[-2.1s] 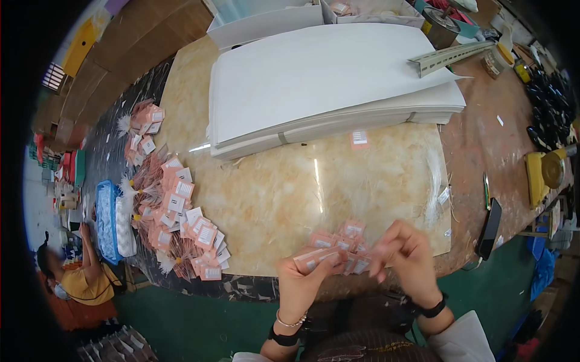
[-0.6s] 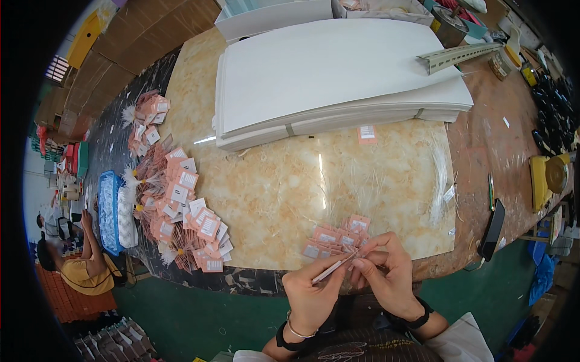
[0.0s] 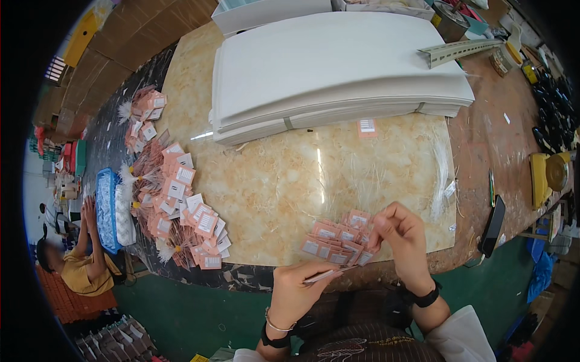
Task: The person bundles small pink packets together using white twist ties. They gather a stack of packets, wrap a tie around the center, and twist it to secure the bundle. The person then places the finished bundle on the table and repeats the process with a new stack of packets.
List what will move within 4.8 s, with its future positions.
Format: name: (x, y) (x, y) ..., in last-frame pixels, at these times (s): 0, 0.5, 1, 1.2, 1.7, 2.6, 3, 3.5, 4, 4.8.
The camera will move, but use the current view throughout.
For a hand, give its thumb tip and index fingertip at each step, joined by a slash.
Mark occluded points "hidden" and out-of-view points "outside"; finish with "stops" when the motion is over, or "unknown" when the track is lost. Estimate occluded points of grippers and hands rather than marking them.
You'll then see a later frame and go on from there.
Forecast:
stack of pink tags: (320, 276) (285, 266) (307, 254) (320, 257) (317, 263) (307, 268) (283, 266) (316, 258) (325, 262) (321, 274)
left hand: (333, 271)/(332, 266) (296, 264)/(299, 258) (325, 252)/(328, 244) (336, 255)/(340, 243) (332, 259)/(331, 249) (323, 269)/(322, 264) (293, 263)/(299, 260) (334, 257)/(337, 248) (336, 261)/(338, 251) (335, 267)/(333, 260)
right hand: (379, 218)/(375, 225) (349, 187)/(348, 191) (368, 239)/(366, 239) (349, 258)/(347, 261) (350, 257)/(351, 258) (369, 203)/(367, 210) (351, 182)/(351, 185) (364, 249)/(364, 250) (349, 259)/(351, 260) (350, 259)/(345, 259)

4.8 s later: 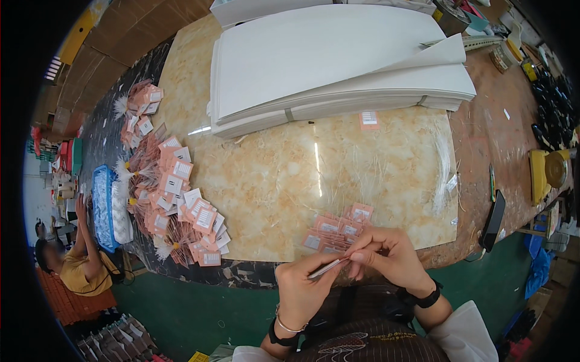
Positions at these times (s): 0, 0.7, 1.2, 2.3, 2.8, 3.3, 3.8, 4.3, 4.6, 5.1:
stack of pink tags: (324, 269) (302, 256) (278, 258) (336, 264) (315, 263) (316, 261) (323, 252) (326, 255) stops
pink barcode tag: hidden (324, 249) (304, 249) (311, 241) stops
left hand: (339, 261)/(337, 254) (320, 254)/(321, 252) (294, 249)/(295, 252) (359, 260)/(353, 257) (343, 253)/(337, 255) (346, 253)/(339, 252) (343, 250)/(346, 237) (343, 251)/(344, 243) (342, 252)/(338, 243) (345, 249)/(340, 249)
right hand: (355, 254)/(350, 253) (358, 177)/(358, 181) (394, 198)/(402, 200) (355, 265)/(354, 260) (362, 257)/(359, 251) (368, 257)/(361, 246) (363, 257)/(363, 255) (356, 262)/(354, 263) (356, 260)/(355, 263) (361, 255)/(359, 256)

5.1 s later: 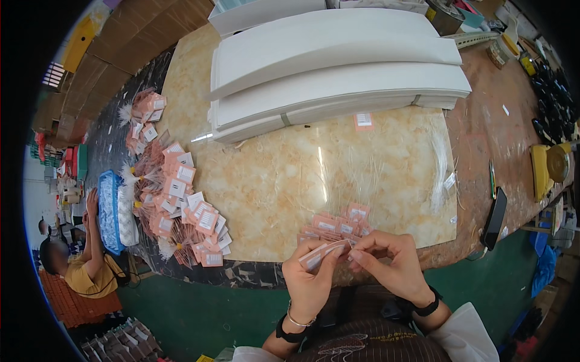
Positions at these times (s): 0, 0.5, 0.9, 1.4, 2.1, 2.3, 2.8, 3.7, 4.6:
stack of pink tags: (320, 255) (317, 254) (316, 244) (321, 247) (333, 257) (334, 266) (287, 267) (271, 257) (401, 223)
pink barcode tag: hidden hidden hidden hidden hidden hidden (309, 264) (284, 214) (284, 214)
left hand: (340, 249)/(336, 248) (336, 244)/(330, 248) (332, 235)/(329, 232) (342, 241)/(339, 234) (344, 246)/(345, 238) (346, 252)/(347, 244) (309, 268)/(304, 265) (286, 251)/(286, 249) (423, 223)/(420, 218)
right hand: (356, 254)/(354, 254) (358, 254)/(360, 249) (340, 272)/(341, 264) (357, 246)/(356, 241) (361, 244)/(360, 242) (358, 251)/(353, 246) (339, 203)/(343, 212) outside unknown

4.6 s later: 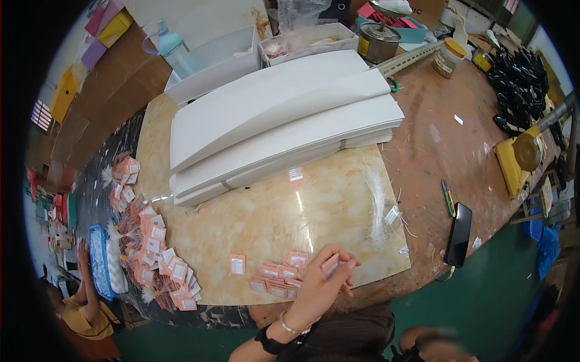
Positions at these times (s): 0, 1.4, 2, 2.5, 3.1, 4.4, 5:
stack of pink tags: (331, 265) (356, 217) (358, 218) (358, 218) (358, 218) (356, 214) (359, 232)
left hand: (353, 263)/(351, 258) (376, 212)/(373, 221) (379, 213)/(374, 223) (380, 214)/(376, 223) (380, 214)/(377, 221) (373, 208)/(371, 216) (382, 221)/(386, 214)

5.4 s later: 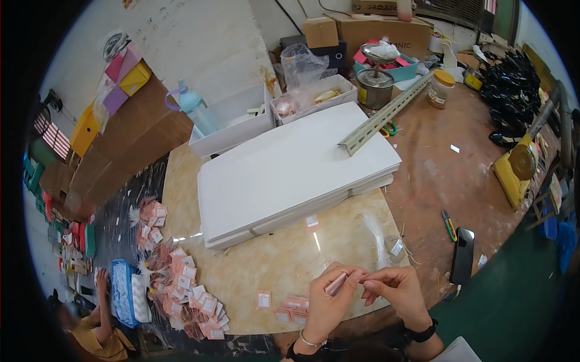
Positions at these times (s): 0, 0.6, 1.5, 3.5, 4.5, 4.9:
stack of pink tags: (336, 283) (275, 292) (277, 306) (284, 312) (301, 323) (307, 323)
small bunch of clear plastic ties: (366, 283) (335, 304) (334, 322) (333, 323) (323, 314) (324, 312)
left hand: (359, 273)/(363, 272) (297, 280)/(303, 281) (302, 299)/(308, 300) (296, 308)/(302, 293) (314, 316)/(314, 307) (315, 319)/(317, 310)
right hand: (369, 282)/(362, 281) (338, 302)/(334, 302) (334, 321)/(330, 313) (332, 312)/(330, 308) (325, 315)/(326, 313) (325, 314)/(327, 306)

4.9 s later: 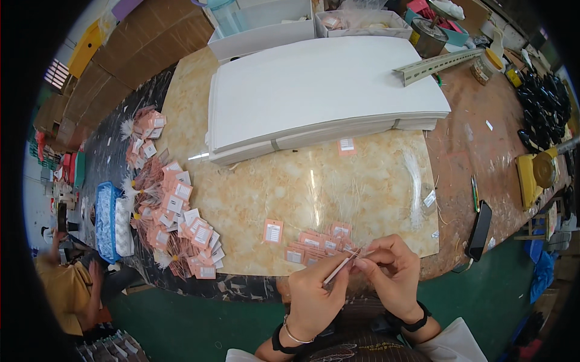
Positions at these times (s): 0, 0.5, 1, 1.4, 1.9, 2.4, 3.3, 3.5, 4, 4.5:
stack of pink tags: (336, 271) (345, 282) (347, 286) (349, 286) (332, 278) (326, 271) (335, 264) (335, 263) (336, 269) (351, 275)
pink barcode tag: hidden hidden hidden (359, 272) (355, 276) (379, 252) (380, 245) stops
small bunch of clear plastic ties: (359, 259) (367, 274) (370, 275) (373, 274) (399, 214) (386, 196) (366, 266) (368, 265) (364, 263) (368, 267)
left hand: (347, 267)/(350, 254) (348, 275)/(349, 268) (349, 277)/(348, 269) (351, 281)/(352, 272) (345, 280)/(344, 276) (335, 274)/(344, 267) (353, 262)/(355, 260) (352, 261)/(353, 257) (352, 262)/(350, 258) (357, 267)/(355, 263)
right hand: (360, 261)/(363, 251) (366, 267)/(360, 258) (366, 266)/(355, 259) (369, 265)/(369, 269) (396, 211)/(397, 216) (383, 196)/(383, 193) (365, 265)/(366, 265) (369, 263)/(369, 263) (364, 263)/(364, 255) (369, 265)/(365, 263)

